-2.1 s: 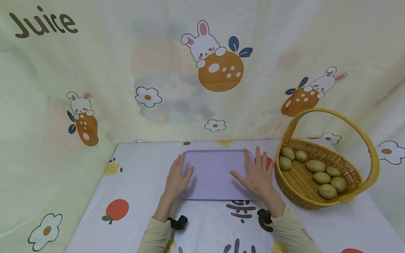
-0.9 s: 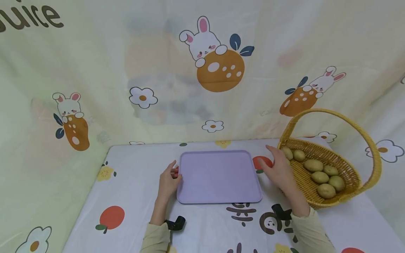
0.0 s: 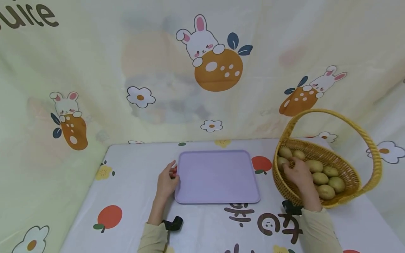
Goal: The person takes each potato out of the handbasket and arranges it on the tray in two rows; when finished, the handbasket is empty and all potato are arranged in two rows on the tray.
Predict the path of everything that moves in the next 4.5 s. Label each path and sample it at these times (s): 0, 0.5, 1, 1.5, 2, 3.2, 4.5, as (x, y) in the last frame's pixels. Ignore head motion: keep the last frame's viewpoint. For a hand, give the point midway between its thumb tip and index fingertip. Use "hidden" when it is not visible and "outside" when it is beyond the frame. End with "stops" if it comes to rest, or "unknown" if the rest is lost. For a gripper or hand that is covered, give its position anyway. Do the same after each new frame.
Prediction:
small round potato: (282, 163) (282, 163) (282, 163) (283, 164) (283, 163) (270, 150) (231, 157)

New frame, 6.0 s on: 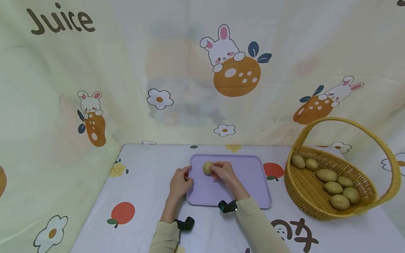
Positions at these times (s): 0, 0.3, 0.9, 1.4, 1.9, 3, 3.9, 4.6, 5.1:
right hand: (217, 165) (215, 165) (219, 164) (228, 163) (245, 158) (293, 147) (304, 154) (302, 160) unknown

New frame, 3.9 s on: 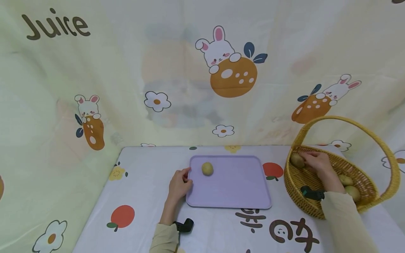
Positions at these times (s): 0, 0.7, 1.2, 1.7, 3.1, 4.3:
oval potato: (297, 160) (295, 162) (295, 163) (295, 163) (297, 157) (289, 161)

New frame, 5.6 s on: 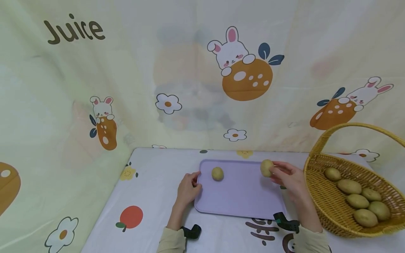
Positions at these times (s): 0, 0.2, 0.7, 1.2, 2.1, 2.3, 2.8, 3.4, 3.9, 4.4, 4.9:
oval potato: (267, 168) (265, 168) (250, 171) (239, 170) (230, 173) stops
right hand: (276, 163) (274, 164) (259, 167) (247, 166) (239, 170) (240, 170) (241, 170) (241, 169) (240, 169) (263, 164) (313, 162)

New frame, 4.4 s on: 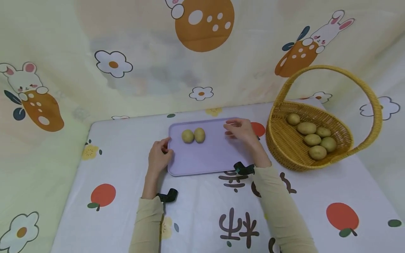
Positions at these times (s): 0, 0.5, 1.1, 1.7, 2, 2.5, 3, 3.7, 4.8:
plump yellow-brown potato: (318, 153) (318, 153) (318, 153) (298, 146) (293, 145) (288, 144) (289, 142) (287, 131) (237, 121)
right hand: (232, 124) (277, 116) (313, 125) (309, 133) (300, 138) (297, 139) (296, 137) (294, 128) (246, 118)

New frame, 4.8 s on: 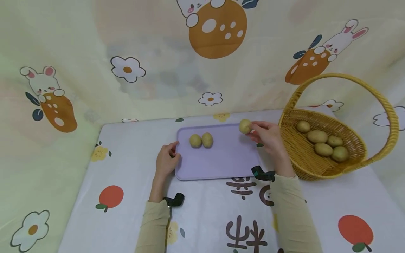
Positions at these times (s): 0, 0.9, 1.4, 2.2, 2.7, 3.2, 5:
plump yellow-brown potato: (246, 126) (221, 139) stops
smooth oval potato: (323, 149) (323, 149) (323, 149) (323, 149) (323, 149) (323, 149) (297, 140)
right hand: (255, 124) (230, 136) (228, 136) (264, 118) (309, 123) (322, 131) (303, 136)

